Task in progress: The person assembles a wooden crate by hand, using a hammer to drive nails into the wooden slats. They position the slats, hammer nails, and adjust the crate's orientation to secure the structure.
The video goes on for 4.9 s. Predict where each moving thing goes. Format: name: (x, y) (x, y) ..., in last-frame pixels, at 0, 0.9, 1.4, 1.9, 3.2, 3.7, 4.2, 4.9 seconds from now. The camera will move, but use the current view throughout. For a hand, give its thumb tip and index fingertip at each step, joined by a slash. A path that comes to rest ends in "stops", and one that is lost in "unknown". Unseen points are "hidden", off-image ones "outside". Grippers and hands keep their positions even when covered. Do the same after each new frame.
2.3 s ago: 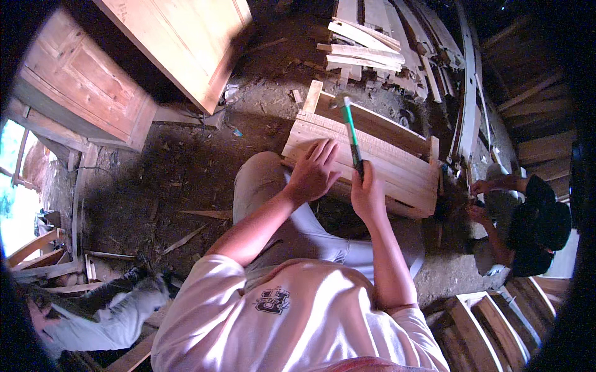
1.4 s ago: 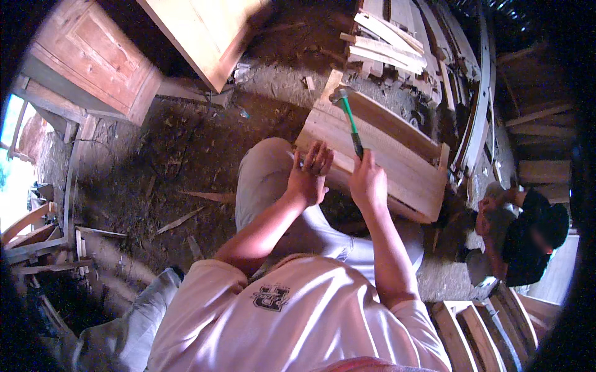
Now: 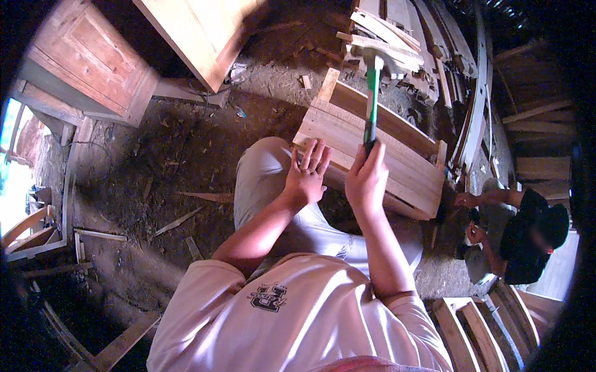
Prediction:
green-handled claw hammer: (372, 110) (388, 192) (346, 164) (344, 159) (486, 258) (483, 252) (477, 240) (484, 235)
left hand: (326, 187)/(328, 149) (317, 205)/(313, 164) (296, 189)/(276, 159) (296, 187)/(277, 159) (303, 107)/(289, 88) (313, 106)/(292, 92) stops
right hand: (360, 147)/(368, 143) (367, 222)/(372, 214) (347, 194)/(348, 166) (346, 187)/(349, 165) (434, 273)/(449, 262) (422, 269)/(440, 260) (420, 259)/(435, 246) (435, 252)/(450, 240)

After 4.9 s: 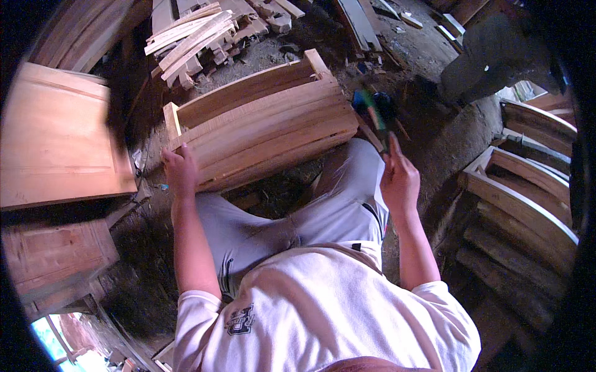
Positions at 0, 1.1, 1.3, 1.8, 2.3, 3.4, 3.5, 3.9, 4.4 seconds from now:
green-handled claw hammer: (377, 121) (380, 91) (360, 108) (352, 97) (400, 186) (387, 143) stops
right hand: (389, 158)/(392, 133) (382, 132)/(388, 107) (376, 142)/(374, 119) (367, 131)/(366, 112) (392, 193)/(392, 201) (384, 139)/(382, 145) (365, 113)/(360, 116) (335, 108)/(343, 105) (333, 109)/(341, 106)

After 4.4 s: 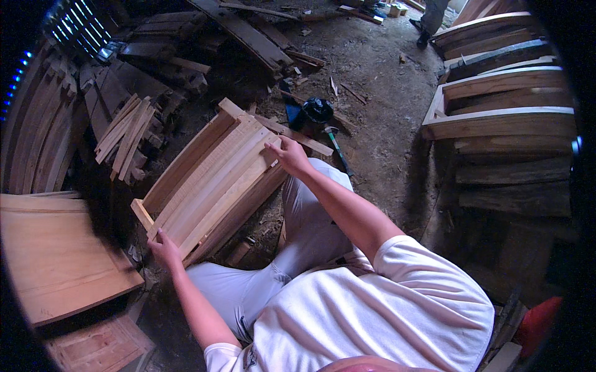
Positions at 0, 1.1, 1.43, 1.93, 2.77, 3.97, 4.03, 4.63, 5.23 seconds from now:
slatted wooden crate: (214, 181) (221, 197) (220, 196) (218, 196) (213, 188) stops
left hand: (159, 228)/(149, 236) (157, 250)/(169, 250) (156, 251)/(170, 250) (156, 251)/(168, 251) (149, 235)/(157, 242) (148, 228)/(158, 239) stops
right hand: (265, 145)/(273, 138) (288, 161)/(291, 158) (291, 162)/(292, 158) (289, 162)/(290, 160) (271, 155)/(280, 154) (270, 147)/(276, 146) (269, 148)/(276, 147) (268, 147)/(275, 146) (272, 142)/(276, 142)

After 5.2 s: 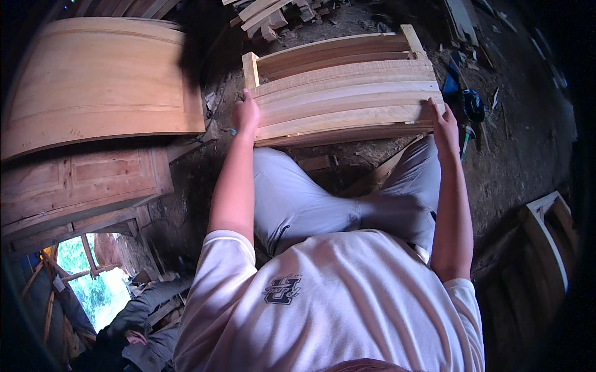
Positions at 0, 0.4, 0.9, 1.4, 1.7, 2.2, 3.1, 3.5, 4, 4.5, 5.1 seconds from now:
left hand: (244, 89)/(247, 106) (245, 87)/(246, 103) (262, 148)/(257, 130) (275, 143)/(269, 130) (275, 143)/(270, 131) (276, 144)/(268, 128) (247, 96)/(263, 96) (250, 96)/(259, 99) (258, 90)/(259, 100) (251, 95)/(257, 96) (253, 94)/(268, 97)
right hand: (431, 99)/(431, 100) (432, 98)/(432, 98) (433, 97)/(431, 98) (434, 96)/(432, 99) (436, 96)/(432, 99) (433, 96)/(430, 99) (429, 79)/(425, 85) (428, 81)/(429, 91) (439, 75)/(435, 75) (428, 65)/(426, 70) (430, 66)/(426, 72)

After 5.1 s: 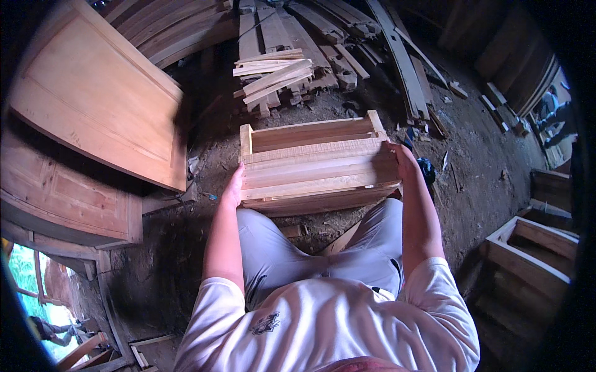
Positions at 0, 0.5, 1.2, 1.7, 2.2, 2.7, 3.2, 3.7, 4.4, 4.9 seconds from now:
left hand: (242, 162)/(251, 168) (246, 161)/(255, 166) (244, 162)/(245, 166) (243, 162)/(246, 171) (240, 162)/(237, 174) (233, 161)/(228, 172) (236, 160)/(227, 172) (238, 160)/(235, 173) (239, 163)/(236, 178) (237, 159)/(232, 170)
right hand: (388, 143)/(385, 149) (392, 143)/(387, 149) (387, 139)/(384, 146) (385, 139)/(384, 148) (384, 140)/(384, 148) (378, 141)/(378, 148) (379, 141)/(379, 147) (383, 140)/(382, 148) (384, 140)/(386, 146) (421, 167)/(415, 169)

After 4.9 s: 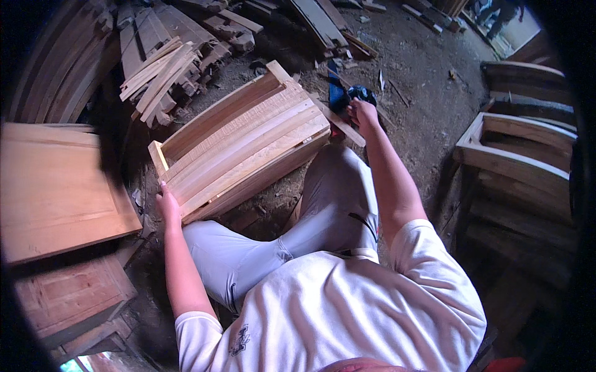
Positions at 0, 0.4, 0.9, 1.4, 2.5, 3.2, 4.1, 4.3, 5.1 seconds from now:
slatted wooden crate: (242, 147) (237, 152) (237, 149) (235, 148) (228, 152) stops
thin wooden slat with a knot: (335, 121) (317, 107) (317, 105) (334, 67) (232, 161) (241, 156) (240, 156) (241, 156) (235, 146)
left hand: (162, 180)/(165, 189) (147, 195)/(152, 197) (144, 193)/(147, 198) (157, 187)/(155, 196) (183, 204)/(172, 195) (180, 206)/(171, 196) (180, 206)/(171, 196) (181, 206)/(172, 195) (177, 193)/(163, 185)
right hand: (353, 97)/(348, 101) (346, 139)/(350, 133) (346, 136)/(347, 131) (378, 133)/(378, 124) (310, 127)/(298, 112) (330, 118)/(329, 106) (324, 107)/(324, 107) (325, 108)/(326, 107) (323, 94)/(323, 94)

